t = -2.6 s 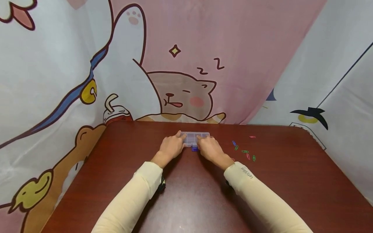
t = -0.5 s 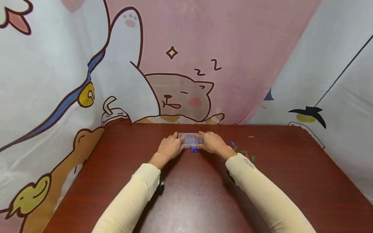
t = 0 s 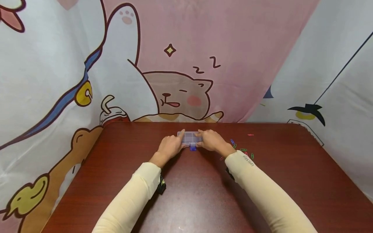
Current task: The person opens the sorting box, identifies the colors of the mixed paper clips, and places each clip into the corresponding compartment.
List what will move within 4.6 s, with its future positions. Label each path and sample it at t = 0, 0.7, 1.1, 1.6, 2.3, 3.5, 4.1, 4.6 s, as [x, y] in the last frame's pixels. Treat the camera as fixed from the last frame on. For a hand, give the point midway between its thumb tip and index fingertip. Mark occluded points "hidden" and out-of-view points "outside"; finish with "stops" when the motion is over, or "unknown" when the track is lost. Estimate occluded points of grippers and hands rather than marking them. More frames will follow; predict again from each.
right hand: [199, 140] [199, 138] [199, 133] [199, 131] [204, 118] [205, 124] [205, 126] [205, 128]

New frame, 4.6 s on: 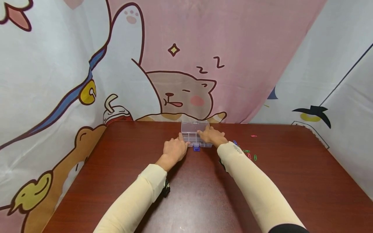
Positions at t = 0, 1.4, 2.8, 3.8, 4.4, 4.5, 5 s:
red paper clip: [254, 136] [254, 136] [254, 136] [254, 139] [253, 137] [252, 136] [244, 131]
right hand: [207, 128] [215, 121] [258, 135] [261, 141] [258, 140] [256, 139] [248, 133]

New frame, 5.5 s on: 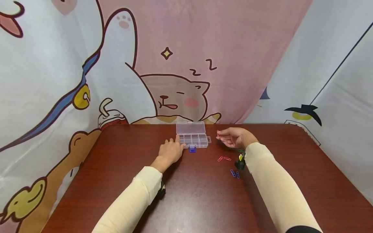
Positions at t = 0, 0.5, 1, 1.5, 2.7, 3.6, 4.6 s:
red paper clip: [218, 133] [208, 133] [203, 133] [204, 135] [200, 137] stops
right hand: [222, 134] [211, 133] [205, 134] [207, 134] [221, 137] [233, 155] [232, 160]

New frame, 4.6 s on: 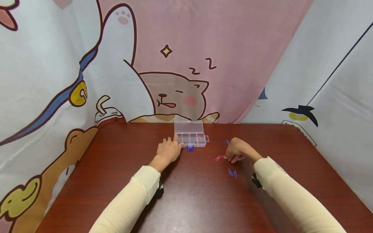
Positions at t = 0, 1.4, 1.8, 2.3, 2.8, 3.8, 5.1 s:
red paper clip: [224, 157] [208, 132] [205, 132] [201, 135] [200, 138] stops
right hand: [230, 159] [212, 133] [208, 133] [206, 133] [207, 134] [218, 142] [222, 158]

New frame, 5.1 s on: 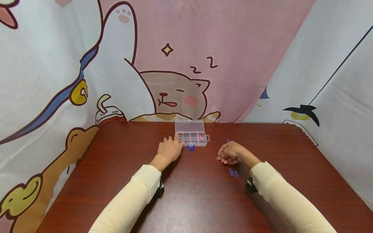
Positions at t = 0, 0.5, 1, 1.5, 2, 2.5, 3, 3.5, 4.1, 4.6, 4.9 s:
red paper clip: [218, 158] [217, 158] [216, 146] [207, 132] [203, 134] [204, 134] [202, 137] stops
right hand: [223, 157] [223, 158] [222, 147] [211, 133] [208, 133] [208, 133] [211, 134] [225, 138] [242, 148] [246, 154] [246, 155]

